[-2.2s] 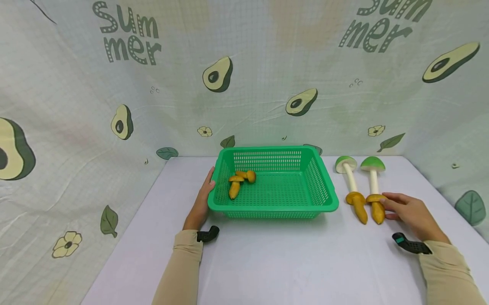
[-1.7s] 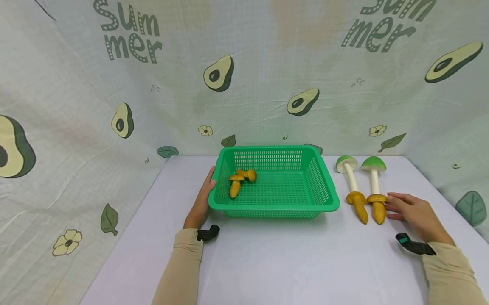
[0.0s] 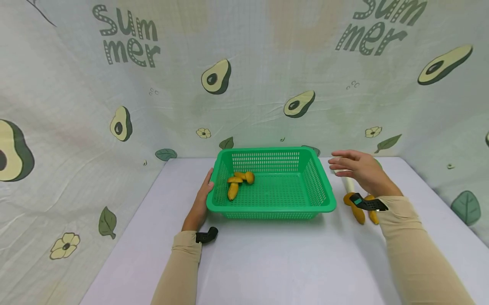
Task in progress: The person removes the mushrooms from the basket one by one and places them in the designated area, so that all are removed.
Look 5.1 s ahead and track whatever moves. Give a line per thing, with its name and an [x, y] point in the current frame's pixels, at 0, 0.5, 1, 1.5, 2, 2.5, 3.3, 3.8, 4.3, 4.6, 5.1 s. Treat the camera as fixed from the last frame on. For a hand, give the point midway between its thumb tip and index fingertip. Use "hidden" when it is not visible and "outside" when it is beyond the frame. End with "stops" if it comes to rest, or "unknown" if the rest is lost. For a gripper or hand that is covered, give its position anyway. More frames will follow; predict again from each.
yellow toy mushroom: [244, 176] [244, 176] [244, 176] [244, 176] [244, 176] [244, 176] [244, 176] [245, 176] [250, 173] [249, 173] [253, 169]
right hand: [338, 157] [316, 153] [289, 156] [275, 159] [259, 166] [251, 172] [248, 176] [249, 175] [254, 171] [255, 170] [260, 166]

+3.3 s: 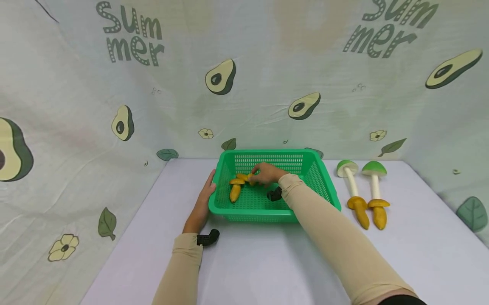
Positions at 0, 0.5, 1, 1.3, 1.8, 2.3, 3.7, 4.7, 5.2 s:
yellow toy mushroom: [247, 178] [248, 177] [253, 175] [252, 175] [257, 171] [262, 168] [287, 159] [314, 162] [334, 168]
right hand: [251, 178] [252, 177] [257, 173] [258, 172] [264, 168] [268, 164] [297, 153] [325, 155] [347, 160]

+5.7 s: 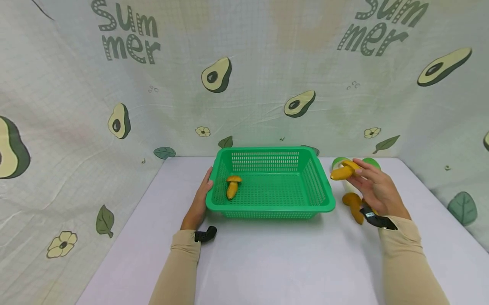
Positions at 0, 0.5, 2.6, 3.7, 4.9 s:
yellow toy mushroom: [345, 171] [355, 175] [395, 206] [389, 206] [389, 206]
right hand: [359, 164] [371, 168] [405, 195] [401, 195] [407, 196]

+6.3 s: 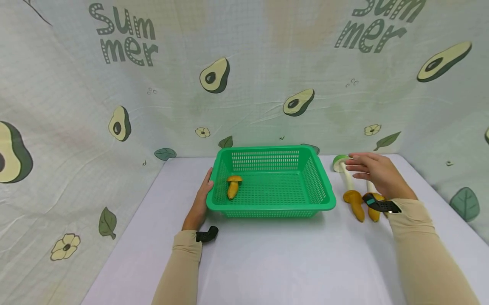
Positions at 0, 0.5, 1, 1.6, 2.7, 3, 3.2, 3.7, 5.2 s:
yellow toy mushroom: [233, 187] [233, 187] [233, 187] [233, 187] [233, 187] [233, 187] [233, 187] [234, 187] [249, 170]
right hand: [356, 156] [313, 149] [285, 152] [256, 163] [238, 176] [237, 177] [237, 178] [236, 180] [250, 161]

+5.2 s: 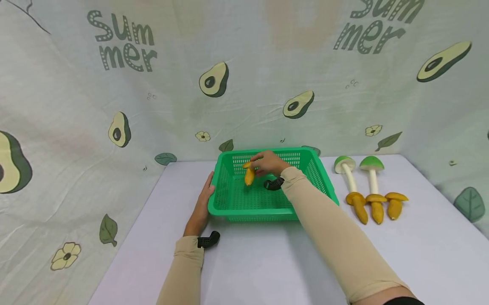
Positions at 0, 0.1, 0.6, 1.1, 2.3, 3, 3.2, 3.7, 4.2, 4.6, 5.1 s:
yellow toy mushroom: [250, 174] [253, 171] [262, 164] [273, 162] [311, 154] [339, 160] [346, 164] [366, 173] [388, 184] [406, 189] [417, 198]
right hand: [251, 164] [254, 163] [263, 154] [275, 152] [315, 143] [345, 147] [353, 151] [374, 163] [397, 174] [422, 178] [435, 187]

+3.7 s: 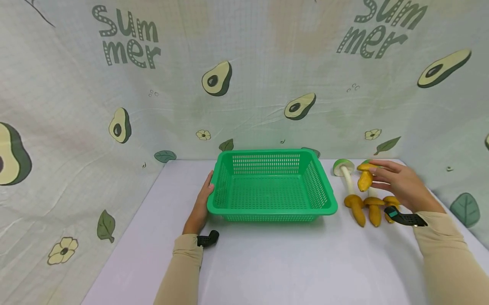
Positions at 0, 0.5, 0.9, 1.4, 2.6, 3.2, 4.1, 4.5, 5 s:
yellow toy mushroom: [366, 176] [387, 187] [405, 193] [415, 202] [416, 212] stops
right hand: [374, 166] [396, 177] [420, 182] [433, 191] [434, 203] [435, 203] [434, 204] [434, 204] [438, 204]

